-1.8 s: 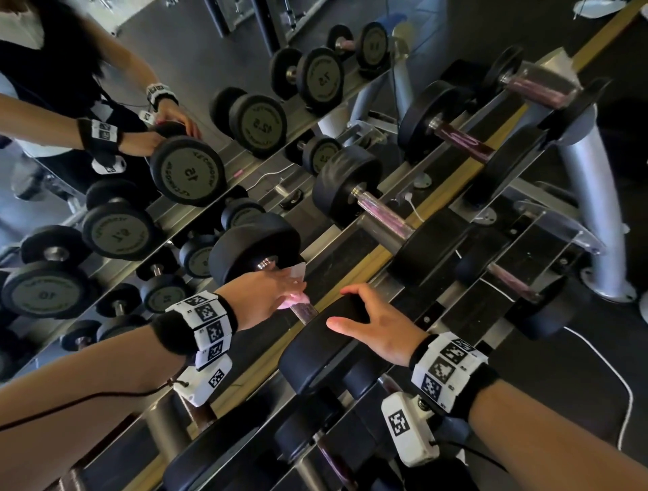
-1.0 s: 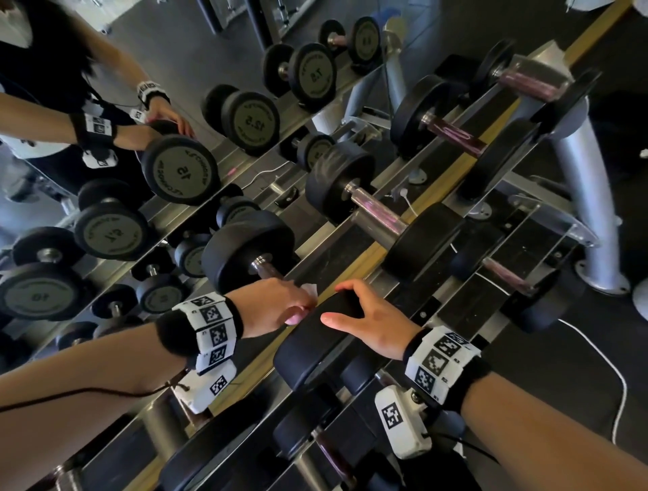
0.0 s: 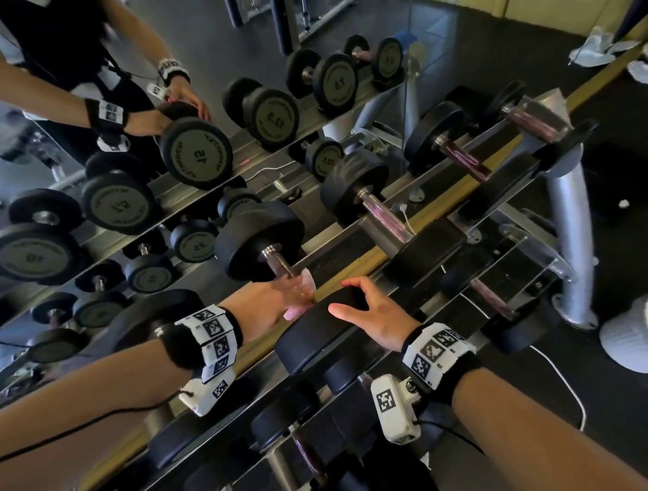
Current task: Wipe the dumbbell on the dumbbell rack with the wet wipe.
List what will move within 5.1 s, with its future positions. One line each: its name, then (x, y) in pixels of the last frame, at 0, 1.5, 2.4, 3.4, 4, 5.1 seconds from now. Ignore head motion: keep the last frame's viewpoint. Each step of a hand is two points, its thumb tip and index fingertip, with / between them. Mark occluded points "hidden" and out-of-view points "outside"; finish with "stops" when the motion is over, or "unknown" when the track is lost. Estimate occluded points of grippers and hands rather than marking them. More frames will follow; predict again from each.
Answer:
pink wet wipe: (303, 290) (287, 296) (270, 289) (267, 271) (289, 307) (279, 311)
left hand: (283, 309)/(300, 307) (288, 302)/(284, 286) (269, 297)/(266, 282) (272, 270)/(271, 263) (292, 307)/(297, 306) (282, 317)/(287, 299)
right hand: (330, 307)/(340, 286) (301, 329)/(315, 282) (307, 327)/(315, 286) (308, 326)/(314, 286) (310, 325)/(316, 286) (306, 326)/(313, 293)

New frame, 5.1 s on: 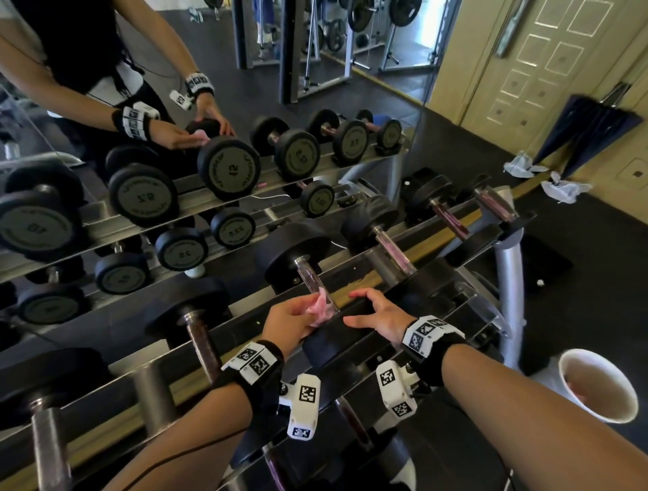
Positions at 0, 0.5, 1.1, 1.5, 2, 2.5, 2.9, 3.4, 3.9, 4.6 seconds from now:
pink wet wipe: (320, 308) (369, 275) (396, 263) (384, 244) (382, 241) (396, 262) (381, 245) (386, 237) (400, 261) (381, 251)
left hand: (323, 313)/(327, 299) (372, 270)/(373, 266) (397, 249)/(396, 254) (383, 239)/(379, 235) (384, 241)/(379, 238) (398, 258)/(402, 258) (387, 248)/(386, 242) (387, 239)/(396, 230) (401, 267)/(411, 263) (387, 251)/(380, 245)
right hand: (342, 323)/(347, 298) (405, 271)/(401, 258) (441, 269)/(436, 260) stops

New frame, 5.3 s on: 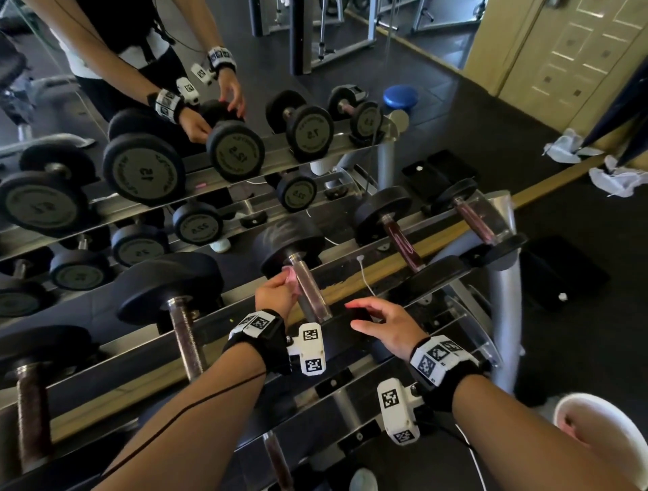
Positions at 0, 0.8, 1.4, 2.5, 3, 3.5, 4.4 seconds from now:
pink wet wipe: (291, 280) (294, 277) (286, 281) (305, 307) (327, 291) (334, 295) (313, 268)
left hand: (294, 274)/(295, 272) (302, 281)/(307, 276) (289, 276)/(293, 276) (299, 311)/(300, 291) (317, 288)/(301, 268) (322, 295)/(299, 285) (328, 331)/(311, 324)
right hand: (353, 325)/(347, 307) (355, 327)/(349, 308) (353, 326)/(347, 308) (311, 310)/(311, 289) (325, 287)/(322, 276) (329, 287)/(325, 287) (314, 277)/(304, 268)

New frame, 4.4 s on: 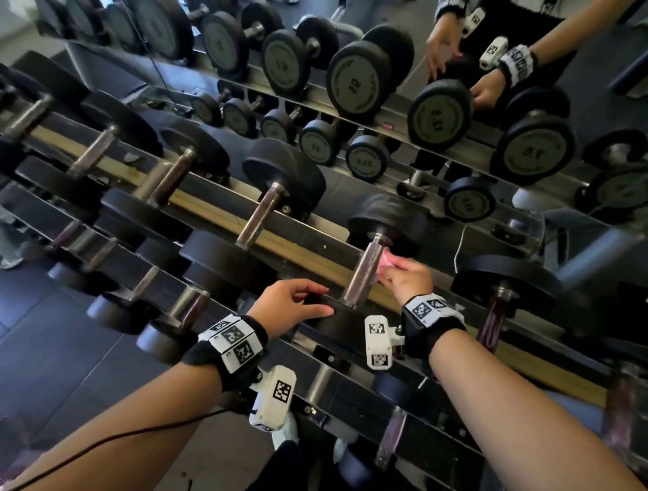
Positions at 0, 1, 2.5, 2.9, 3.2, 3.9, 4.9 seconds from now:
pink wet wipe: (386, 262) (368, 302) (368, 259) (363, 253) (354, 280) (353, 295) (392, 269)
right hand: (378, 269)/(379, 254) (355, 297)/(356, 303) (359, 269)/(357, 254) (368, 254)/(357, 248) (357, 291)/(348, 289) (350, 307)/(343, 305) (391, 269)/(388, 261)

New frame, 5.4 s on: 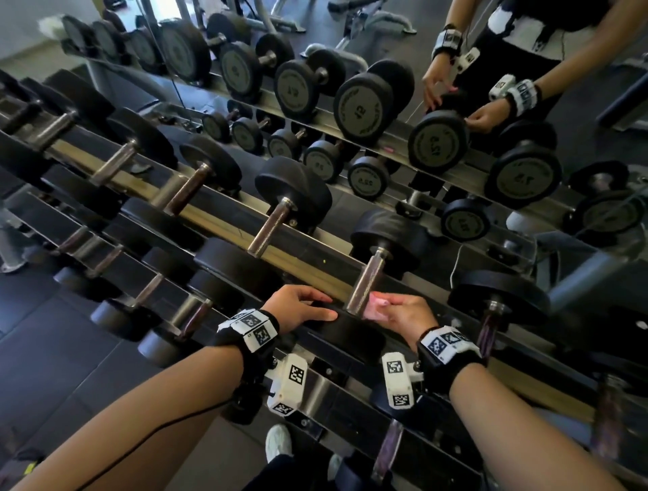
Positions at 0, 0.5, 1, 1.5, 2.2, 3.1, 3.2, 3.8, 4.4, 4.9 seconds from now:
pink wet wipe: (376, 308) (379, 295) (373, 310) (373, 310) (377, 304) (374, 263) (371, 271) (378, 281) (402, 315) (510, 323)
left hand: (336, 316)/(332, 304) (337, 318)/(334, 303) (336, 318)/(333, 302) (336, 317)/(333, 303) (334, 318)/(331, 307) (334, 316)/(330, 304) (335, 315)/(329, 305) (335, 318)/(330, 306) (335, 320)/(339, 298) (443, 347)/(448, 328)
right hand: (372, 306)/(370, 296) (374, 296)/(373, 287) (371, 313)/(367, 303) (368, 306)/(358, 312) (376, 302)/(372, 294) (375, 272)/(368, 269) (370, 282)/(363, 278) (372, 281)/(370, 275) (394, 313)/(392, 308) (504, 323)/(497, 314)

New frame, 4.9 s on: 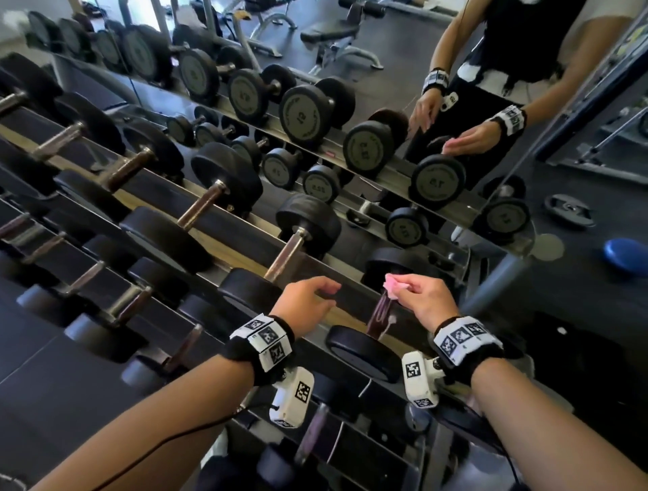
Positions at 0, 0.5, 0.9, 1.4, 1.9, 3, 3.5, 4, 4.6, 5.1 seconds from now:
pink wet wipe: (394, 286) (399, 299) (401, 312) (391, 330) (385, 335) (388, 316) (393, 295) (393, 326) (371, 325) (373, 317)
left hand: (332, 302)/(339, 288) (365, 335)/(353, 317) (362, 336)/(351, 328) stops
right hand: (388, 286)/(385, 280) (394, 300)/(392, 291) (398, 313)/(392, 307) (386, 332)/(382, 328) (379, 342)/(373, 339) (383, 322)/(376, 317) (394, 293)/(385, 286) (391, 325)/(382, 323) (375, 339)/(364, 343) (382, 324)/(364, 328)

